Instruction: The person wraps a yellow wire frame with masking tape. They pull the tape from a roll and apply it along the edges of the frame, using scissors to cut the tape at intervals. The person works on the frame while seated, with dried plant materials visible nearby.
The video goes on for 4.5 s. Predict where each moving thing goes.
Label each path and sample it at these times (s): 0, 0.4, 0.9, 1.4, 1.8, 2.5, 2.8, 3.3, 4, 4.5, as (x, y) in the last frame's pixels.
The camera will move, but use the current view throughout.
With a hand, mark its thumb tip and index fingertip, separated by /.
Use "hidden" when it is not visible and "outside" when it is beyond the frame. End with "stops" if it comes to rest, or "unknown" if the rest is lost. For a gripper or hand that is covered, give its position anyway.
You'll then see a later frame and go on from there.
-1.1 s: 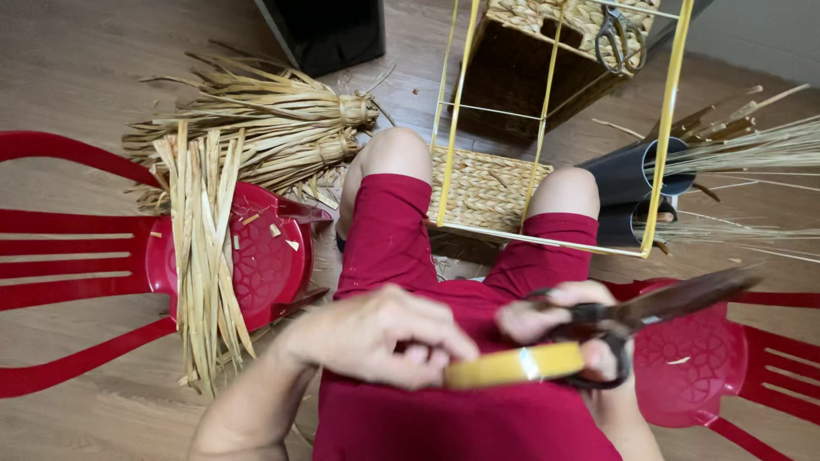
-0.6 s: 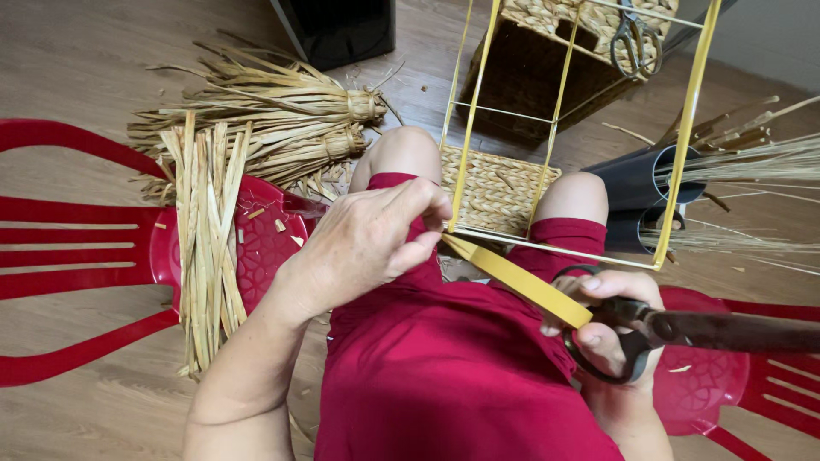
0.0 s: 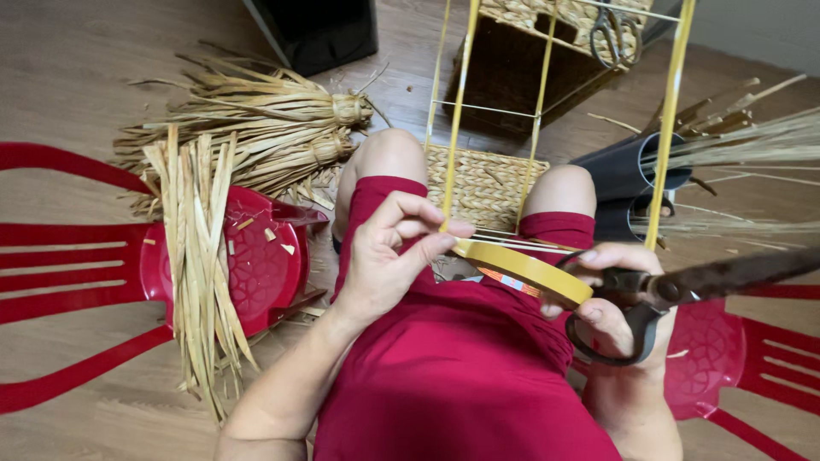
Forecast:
yellow masking tape roll: (525, 274) (695, 302) (679, 267) (657, 267) (659, 271) (711, 282) (711, 273) (713, 294) outside (523, 30)
large dark scissors: (664, 292) (815, 352) (774, 300) (756, 289) (745, 290) (785, 300) outside (615, 343) (668, 306) (691, 289)
left hand: (444, 240)/(436, 218) (429, 238)/(420, 221) (451, 246)/(450, 222) (488, 258)/(492, 239) (631, 287)/(630, 265) (681, 270)/(671, 263) (681, 260)/(681, 251) (667, 261)/(700, 249) (806, 243)/outside (490, 122)/(506, 74)
right hand: (581, 305)/(592, 253) (724, 336)/(756, 299) (701, 294)/(734, 257) (688, 290)/(714, 256) (681, 290)/(708, 254) (704, 293)/(749, 261) (729, 351)/(784, 321) (591, 373)/(586, 322) (626, 301)/(642, 286) (631, 266)/(659, 253)

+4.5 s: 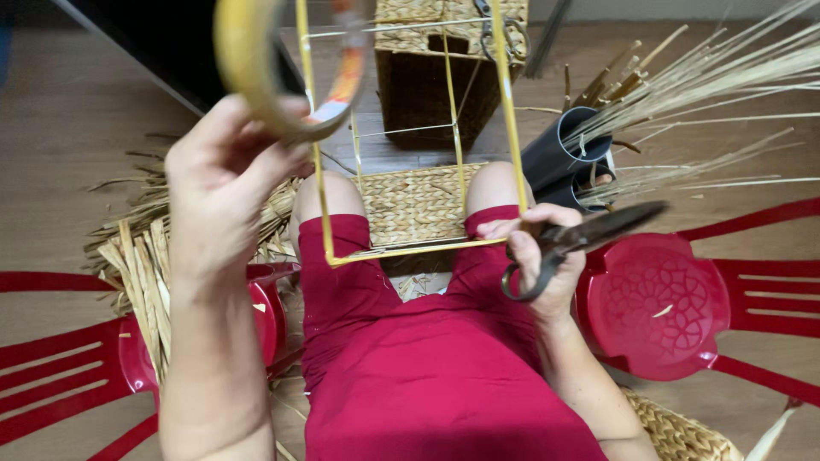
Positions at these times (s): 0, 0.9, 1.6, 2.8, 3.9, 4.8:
yellow masking tape roll: (292, 64) (222, 188) (285, 294) (436, 245) (523, 208) (543, 212)
large dark scissors: (566, 239) (548, 74) (578, 216) (539, 222) (597, 196) (624, 201)
yellow taped wire frame: (416, 131) (374, 181) (383, 165) stops
left hand: (300, 141)/(298, 100) (248, 234)/(237, 217) (255, 352)/(262, 327) (350, 242)/(344, 238) (403, 249)/(424, 205) (497, 235)/(480, 216)
right hand: (513, 234)/(531, 215) (491, 86)/(511, 63) (542, 209)/(552, 170) (506, 260)/(495, 215) (550, 206)/(560, 173) (576, 216)/(590, 184)

